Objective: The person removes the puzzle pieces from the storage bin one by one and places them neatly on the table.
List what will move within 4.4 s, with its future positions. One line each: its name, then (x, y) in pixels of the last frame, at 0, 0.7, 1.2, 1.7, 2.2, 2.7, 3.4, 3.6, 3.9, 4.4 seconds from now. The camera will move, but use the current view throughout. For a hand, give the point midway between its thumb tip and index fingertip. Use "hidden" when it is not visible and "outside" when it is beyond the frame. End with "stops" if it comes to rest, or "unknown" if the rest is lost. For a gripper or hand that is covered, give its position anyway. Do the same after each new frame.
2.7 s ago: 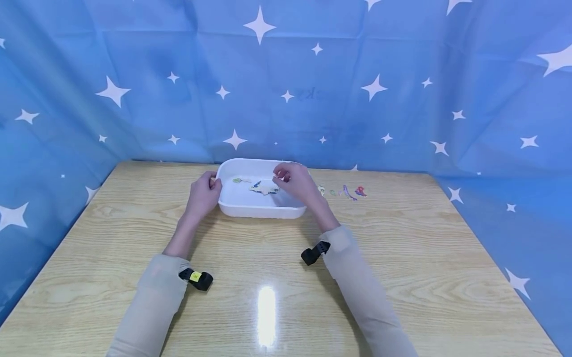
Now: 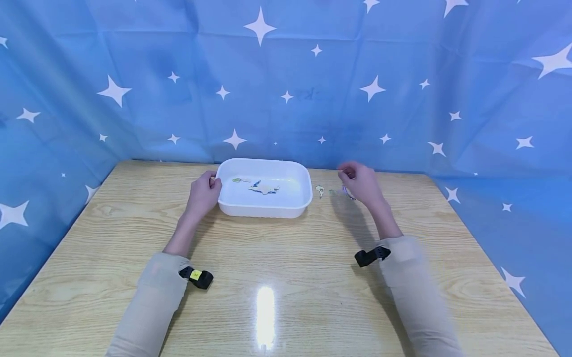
small cream-white puzzle piece: (265, 189) (265, 189) (266, 188) (265, 186) (267, 186) (279, 177) (346, 178) (364, 183) (377, 190) (380, 193)
right hand: (346, 171) (281, 183) (269, 190) (270, 186) (271, 185) (283, 178) (351, 178) (369, 182) (384, 190) (388, 193)

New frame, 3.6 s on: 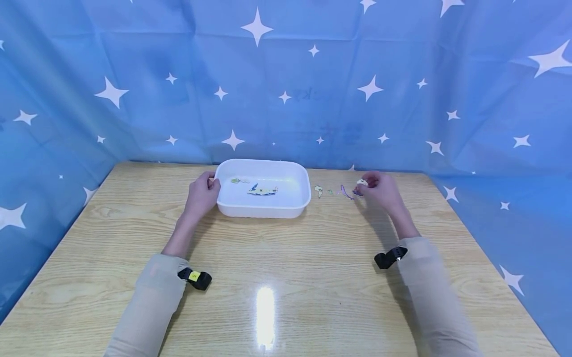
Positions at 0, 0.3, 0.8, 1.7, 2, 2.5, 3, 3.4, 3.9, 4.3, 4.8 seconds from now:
small cream-white puzzle piece: (362, 182) (376, 190) (378, 192) stops
large blue and white fish puzzle piece: (261, 191) (261, 191) (261, 191) (261, 191) (261, 191) (260, 191) (262, 191) (282, 167) (324, 185) (325, 208) (324, 212)
right hand: (368, 182) (383, 190) (387, 192) (326, 172) (290, 178) (274, 190) (274, 191) (294, 168) (335, 186) (338, 209) (339, 203)

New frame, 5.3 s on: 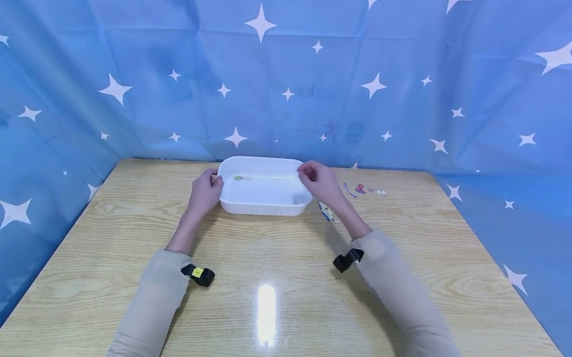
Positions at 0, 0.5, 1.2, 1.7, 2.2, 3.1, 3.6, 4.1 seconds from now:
small magenta puzzle piece: (248, 179) (248, 179) (249, 179) (252, 185) (254, 189) (275, 181) (311, 183) (340, 202)
right hand: (307, 173) (269, 176) (253, 180) (259, 186) (259, 190) (280, 181) (317, 184) (345, 203)

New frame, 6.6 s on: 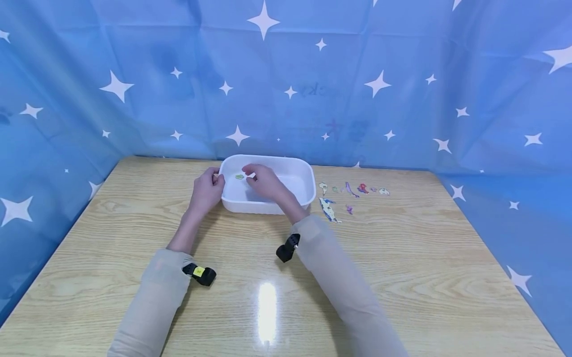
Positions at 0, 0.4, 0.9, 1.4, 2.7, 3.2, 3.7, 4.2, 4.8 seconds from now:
small green puzzle piece: (240, 177) (240, 179) (240, 182) (240, 185) (276, 176) (318, 181) (348, 196) (361, 208) (364, 208)
right hand: (251, 174) (242, 180) (239, 183) (246, 185) (284, 170) (327, 179) (358, 195) (370, 207) (372, 206)

